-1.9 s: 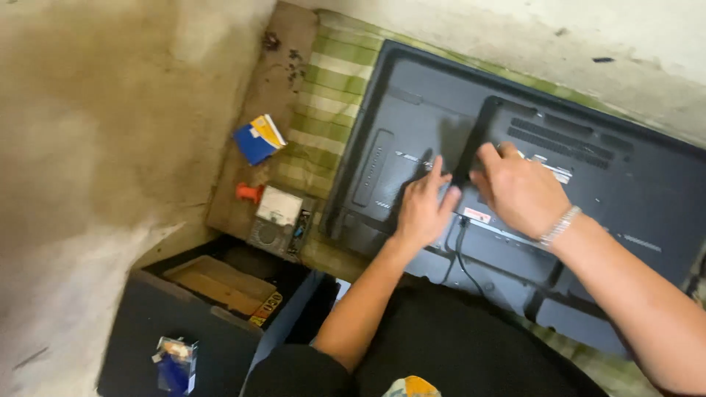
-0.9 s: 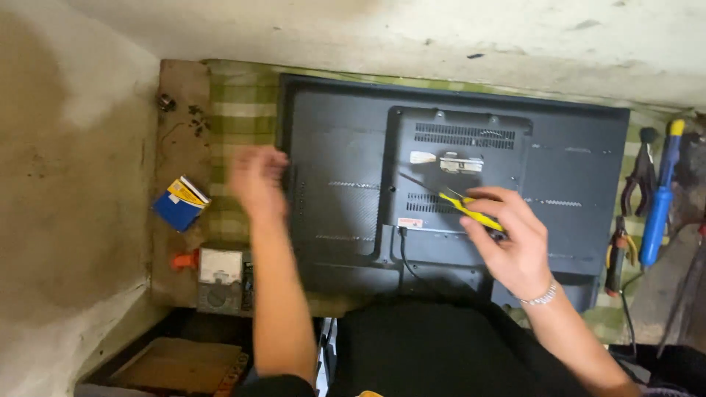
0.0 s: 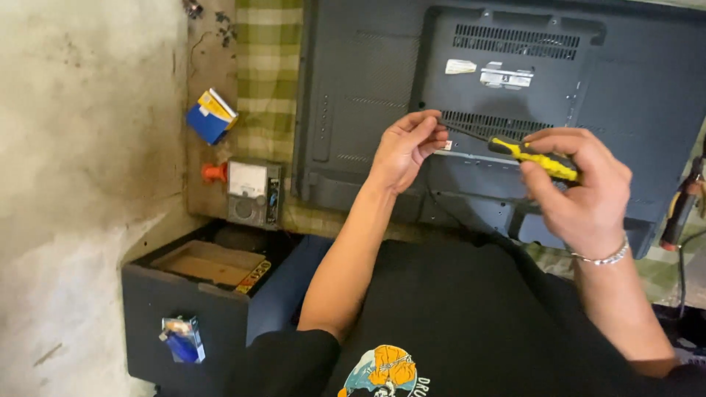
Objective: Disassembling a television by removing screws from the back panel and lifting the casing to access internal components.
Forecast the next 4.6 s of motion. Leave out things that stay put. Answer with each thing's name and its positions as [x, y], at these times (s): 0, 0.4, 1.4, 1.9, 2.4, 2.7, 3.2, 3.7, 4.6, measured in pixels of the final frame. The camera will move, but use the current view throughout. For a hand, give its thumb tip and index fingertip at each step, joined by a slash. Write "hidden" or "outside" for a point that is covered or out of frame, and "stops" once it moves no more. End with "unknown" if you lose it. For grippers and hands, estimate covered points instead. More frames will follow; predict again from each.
yellow and black screwdriver: [514, 149] [503, 161] outside outside outside hidden hidden hidden hidden
left hand: [432, 123]/[438, 117] [430, 126]/[439, 122] [459, 40]/[423, 3] [458, 40]/[423, 3] [459, 38]/[425, 3] [460, 44]/[427, 7] [463, 39]/[431, 1] [463, 43]/[427, 9] outside
right hand: [525, 157]/[534, 151] [502, 170]/[544, 152] outside outside outside outside outside outside outside

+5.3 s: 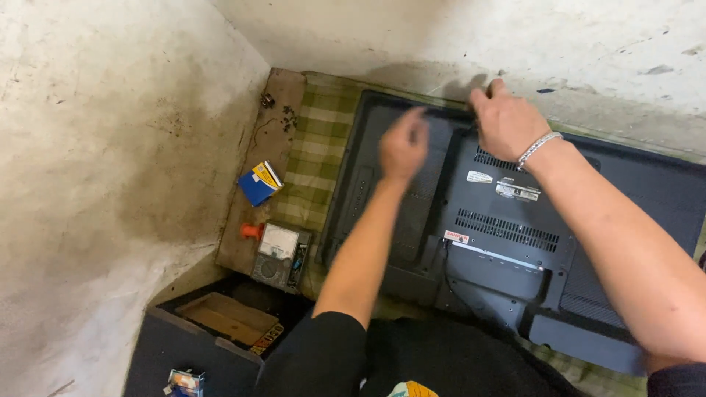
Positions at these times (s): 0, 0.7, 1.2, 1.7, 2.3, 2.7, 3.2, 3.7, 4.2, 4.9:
yellow and black screwdriver: hidden hidden hidden hidden [486, 154] [538, 264] [561, 312] [619, 342] outside [690, 159]
small black screw: hidden hidden hidden hidden hidden [459, 194] [480, 236] [535, 267] [659, 220] hidden
left hand: [420, 126]/[416, 111] [282, 139]/[278, 144] [287, 141]/[284, 143] [288, 134]/[290, 137] [368, 174]/[370, 173] [452, 190]/[455, 195] [479, 233]/[480, 236] [533, 258]/[536, 263] [593, 228]/[569, 225] [587, 182]/[586, 153]
right hand: [481, 124]/[485, 107] [483, 102]/[488, 92] [470, 115]/[478, 105] [461, 118]/[483, 100] [483, 161]/[488, 148] [537, 271]/[543, 255] [561, 326]/[562, 312] [618, 351]/[643, 348] outside [687, 164]/[698, 151]

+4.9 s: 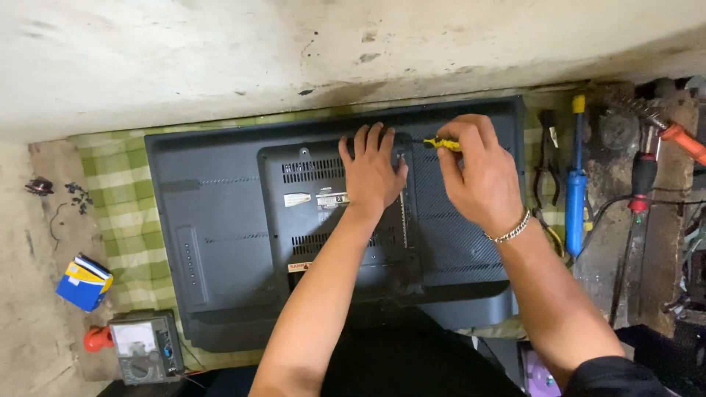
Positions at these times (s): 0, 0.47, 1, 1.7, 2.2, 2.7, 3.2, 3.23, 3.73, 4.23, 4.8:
yellow and black screwdriver: [441, 143] [430, 143] hidden hidden hidden hidden hidden hidden [427, 117] [477, 100] [420, 146]
left hand: [401, 163]/[390, 133] [401, 162]/[391, 133] [413, 147]/[405, 128] [419, 150]/[413, 127] [421, 143]/[414, 118] [420, 146]/[413, 129] [385, 176]/[368, 142] [371, 183]/[355, 150] [104, 256]/[100, 249] [87, 221]/[82, 217] [65, 232]/[68, 233]
right hand: [442, 149]/[443, 134] [429, 150]/[426, 135] [400, 146]/[412, 142] [406, 142]/[423, 135] [414, 147]/[417, 123] [419, 151]/[421, 118] [415, 138]/[415, 128] [415, 142]/[414, 121] [424, 95]/[442, 92] [476, 82]/[479, 71] [417, 146]/[427, 132]

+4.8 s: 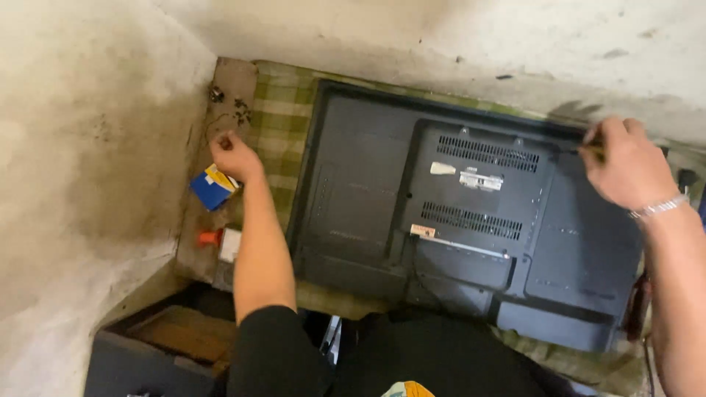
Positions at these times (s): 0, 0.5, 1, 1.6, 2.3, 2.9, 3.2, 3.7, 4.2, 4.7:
yellow and black screwdriver: [590, 150] hidden hidden [284, 330] [282, 311] [290, 286] [284, 282] [275, 284] hidden hidden
left hand: [227, 134]/[227, 136] [242, 277]/[238, 266] [249, 283]/[250, 277] [272, 275]/[280, 269] [277, 284]/[280, 275] [282, 281]/[283, 272] [288, 279]/[293, 269] [286, 278]/[293, 268] [282, 265]/[287, 267] [280, 267]/[285, 268]
right hand: [589, 149]/[601, 139] [594, 90]/[588, 85] unknown

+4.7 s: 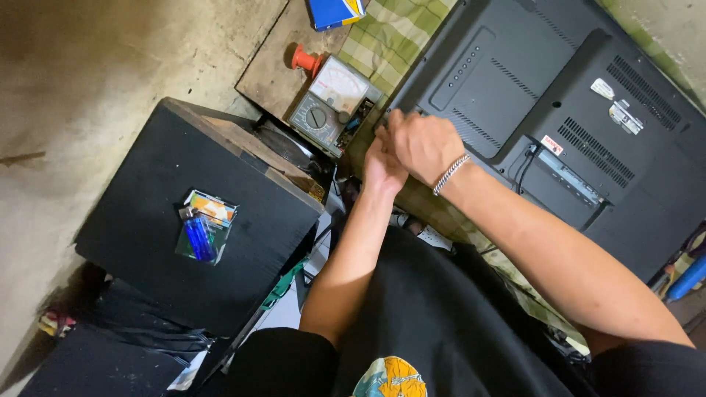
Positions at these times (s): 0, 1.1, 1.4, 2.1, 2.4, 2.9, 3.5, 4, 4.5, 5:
yellow and black screwdriver: hidden hidden [436, 118] [537, 197] [540, 198] [570, 175] [688, 252] outside outside outside
small black screw: hidden hidden hidden hidden hidden hidden [595, 175] [640, 187] [671, 163] outside
left hand: [382, 130]/[389, 132] [390, 143]/[384, 142] [420, 158]/[398, 148] outside outside [527, 21]/[516, 8] [592, 174]/[595, 171] [645, 184]/[634, 180] [680, 168]/[678, 167] [691, 171]/[691, 169]
right hand: [395, 138]/[399, 133] [390, 121]/[406, 108] [426, 128]/[437, 113] [535, 205]/[547, 198] [538, 208]/[551, 200] [563, 193]/[584, 178] [682, 259]/[695, 246] outside outside outside

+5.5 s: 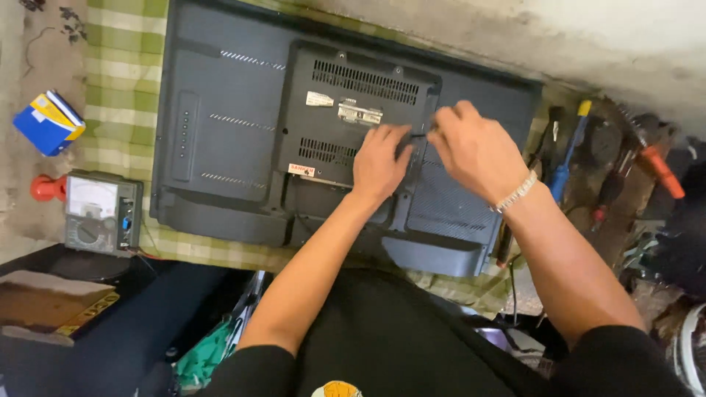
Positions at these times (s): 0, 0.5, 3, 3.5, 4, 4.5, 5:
yellow and black screwdriver: [428, 135] [439, 136] hidden [250, 227] [190, 268] [224, 294] [262, 304]
small black screw: hidden hidden hidden hidden [203, 192] [231, 221] [261, 253]
left hand: [410, 148]/[410, 128] [440, 153]/[441, 136] [76, 48]/[68, 46] [148, 138]/[138, 134] [195, 191]/[203, 192] [221, 217]/[231, 215] [265, 256]/[272, 249]
right hand: [433, 138]/[446, 134] [447, 129]/[470, 137] unknown

